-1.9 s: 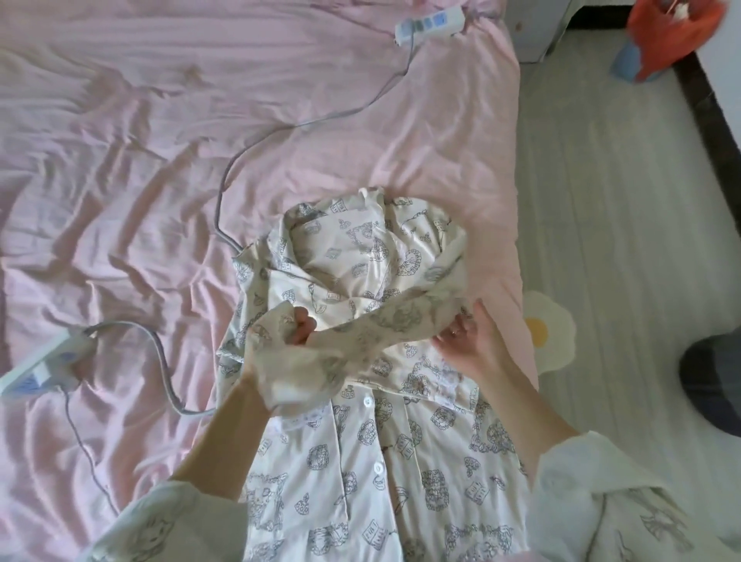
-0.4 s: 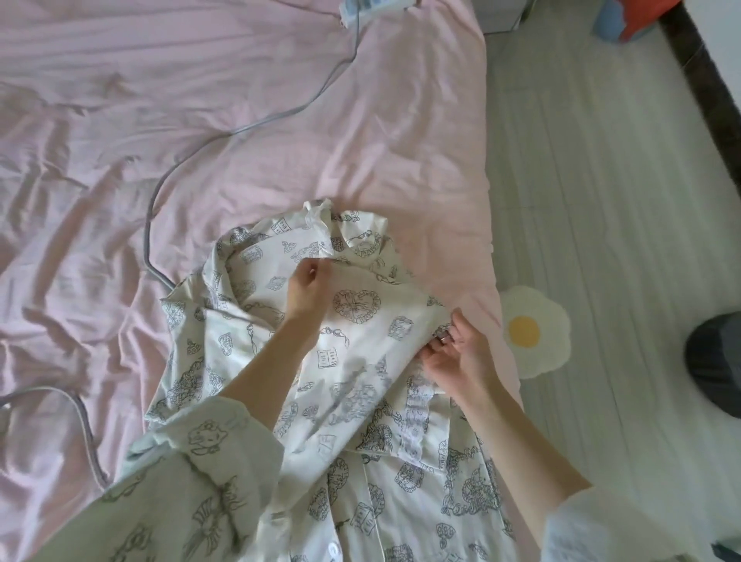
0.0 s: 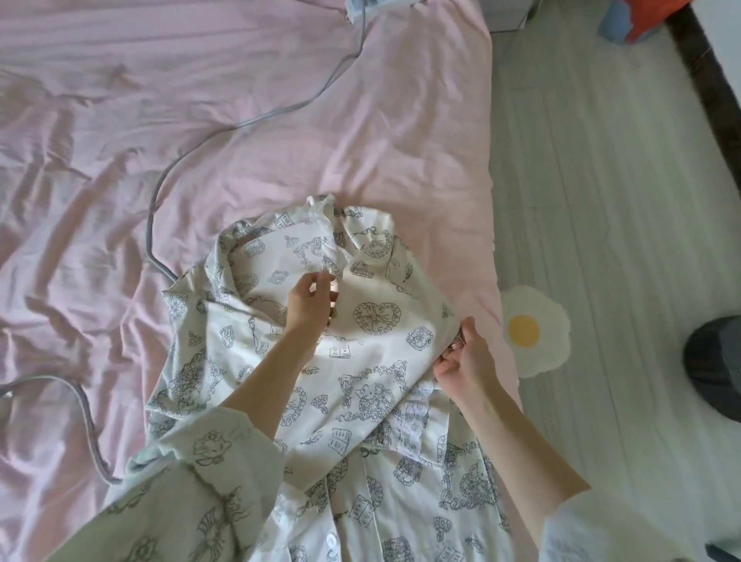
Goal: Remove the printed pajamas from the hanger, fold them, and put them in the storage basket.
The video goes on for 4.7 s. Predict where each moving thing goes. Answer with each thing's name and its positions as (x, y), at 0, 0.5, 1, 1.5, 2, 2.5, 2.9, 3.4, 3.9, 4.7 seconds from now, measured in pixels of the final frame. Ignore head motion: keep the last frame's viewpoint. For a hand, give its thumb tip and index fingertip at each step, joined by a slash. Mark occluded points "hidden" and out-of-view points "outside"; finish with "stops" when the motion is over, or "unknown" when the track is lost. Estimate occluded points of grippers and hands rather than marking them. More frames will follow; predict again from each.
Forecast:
printed pajama shirt: (330, 394) (320, 407) (313, 443) (298, 468) (288, 487) (289, 481) (306, 466) (301, 489) (267, 510) (286, 312)
left hand: (326, 270)/(336, 275) (276, 398)/(273, 398) (230, 479)/(217, 495) (175, 511)/(191, 529) outside outside outside outside outside (170, 283)/(189, 277)
right hand: (460, 314)/(443, 319) (361, 373)/(359, 380) (318, 441)/(299, 449) (244, 533)/(248, 533) outside/(245, 552) outside outside outside (495, 510)/(468, 520) (351, 223)/(344, 229)

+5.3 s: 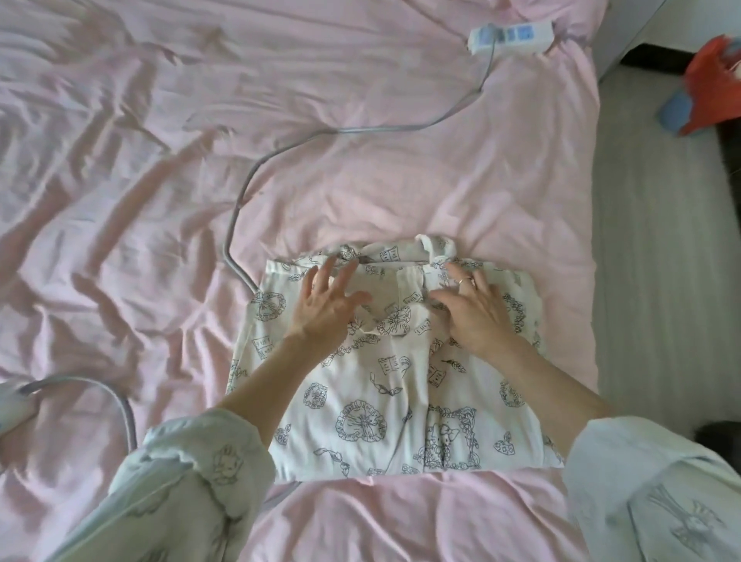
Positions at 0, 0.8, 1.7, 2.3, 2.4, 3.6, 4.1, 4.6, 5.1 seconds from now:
printed pajama shirt: (391, 365) (382, 366) (375, 368) (503, 378) (500, 379) outside hidden hidden hidden
left hand: (335, 301)/(370, 285) (268, 298)/(240, 290) (191, 376)/(195, 366) (549, 387)/(565, 398) (482, 368)/(491, 367) outside unknown
right hand: (437, 305)/(430, 294) (434, 288)/(440, 272) (387, 384)/(386, 360) (596, 354)/(538, 372) (538, 390)/(523, 391) outside unknown

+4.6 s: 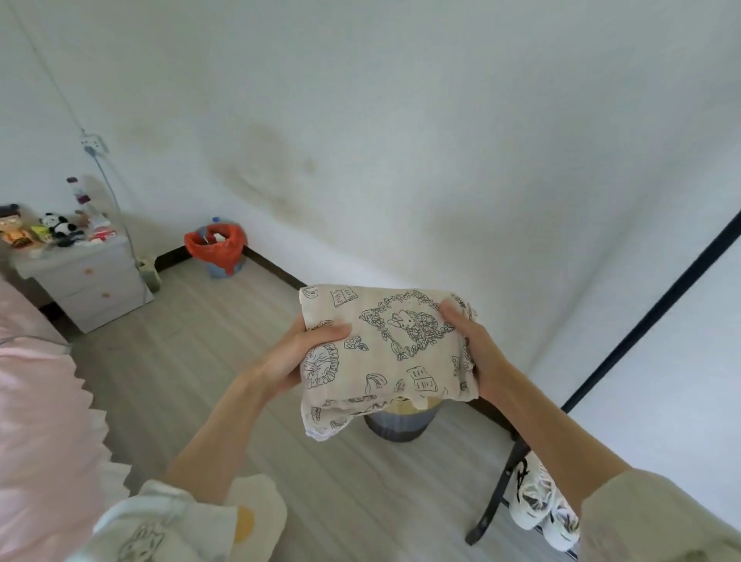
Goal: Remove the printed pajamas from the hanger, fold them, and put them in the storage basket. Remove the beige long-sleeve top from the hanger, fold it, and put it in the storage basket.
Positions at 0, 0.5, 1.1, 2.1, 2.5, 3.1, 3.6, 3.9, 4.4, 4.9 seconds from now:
printed pajama shirt: (388, 351) (412, 267) (410, 345) (396, 380) (404, 374) (404, 374) (404, 374) hidden hidden hidden
left hand: (355, 333)/(355, 312) (373, 259)/(383, 263) (395, 340)/(386, 332) (382, 378)/(372, 371) (393, 332)/(391, 336) (432, 216)/(437, 220) (662, 256)/(667, 269) outside unknown

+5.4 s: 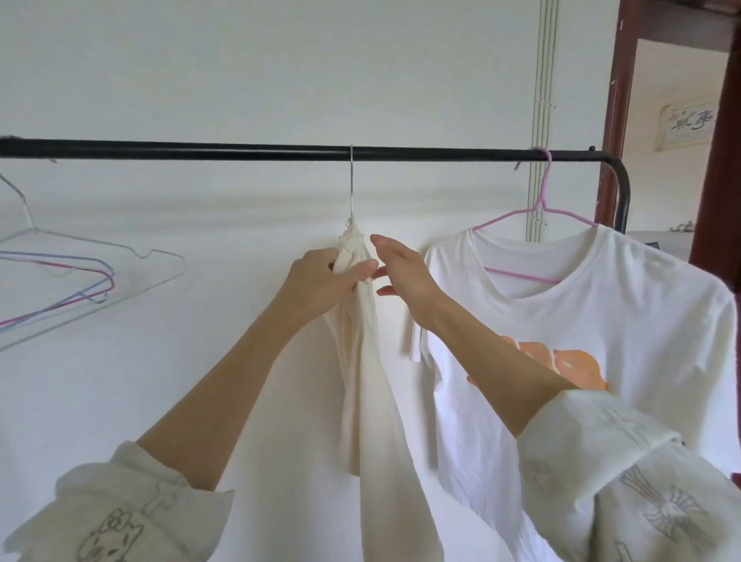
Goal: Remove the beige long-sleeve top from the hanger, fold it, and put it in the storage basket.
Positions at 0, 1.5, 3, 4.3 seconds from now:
beige long-sleeve top: (380, 400) (281, 434) (281, 492) outside
white wire hanger: (352, 222) (288, 245) (374, 183) hidden
left hand: (372, 258)/(351, 281) (256, 325)/(219, 339) (311, 358)/(297, 364) unknown
right hand: (379, 246)/(365, 239) (274, 238)/(267, 245) (379, 210)/(345, 233) unknown

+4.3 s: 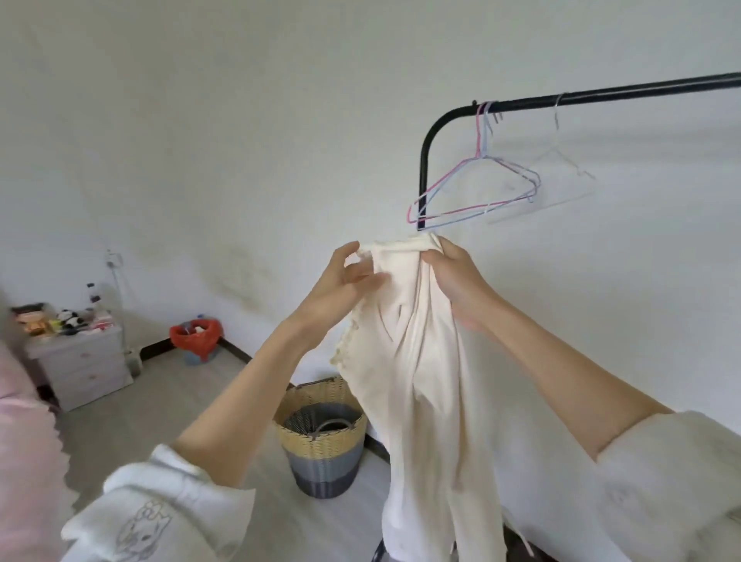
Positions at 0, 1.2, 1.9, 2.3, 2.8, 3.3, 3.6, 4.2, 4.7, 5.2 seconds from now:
beige long-sleeve top: (423, 388) outside outside outside outside outside outside outside outside outside
left hand: (387, 270)/(363, 239) outside unknown
right hand: (419, 249)/(404, 241) outside outside outside outside outside outside outside outside outside

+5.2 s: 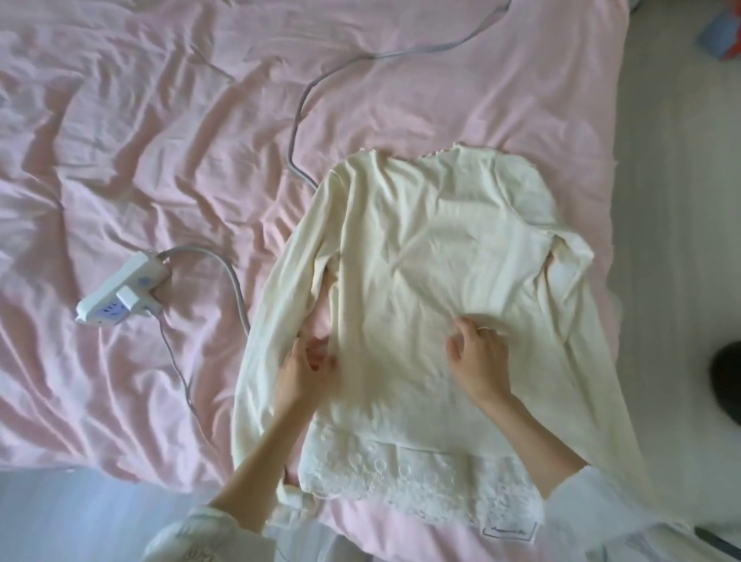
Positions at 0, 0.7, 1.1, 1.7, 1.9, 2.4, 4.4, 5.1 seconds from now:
beige long-sleeve top: (434, 324) (441, 320) (455, 317) (452, 328) (461, 328) (462, 324) (430, 276) (421, 265)
left hand: (332, 350)/(322, 346) (311, 421)/(305, 435) (270, 439)/(250, 428) (245, 504)/(260, 494) (228, 491)/(241, 486) (209, 497)/(192, 526) outside outside
right hand: (454, 341)/(457, 329) (443, 414)/(465, 382) (350, 424)/(351, 397) (287, 379)/(268, 384) (299, 365)/(289, 367) (282, 369)/(269, 366) (149, 297)/(156, 265) (153, 325)/(159, 306)

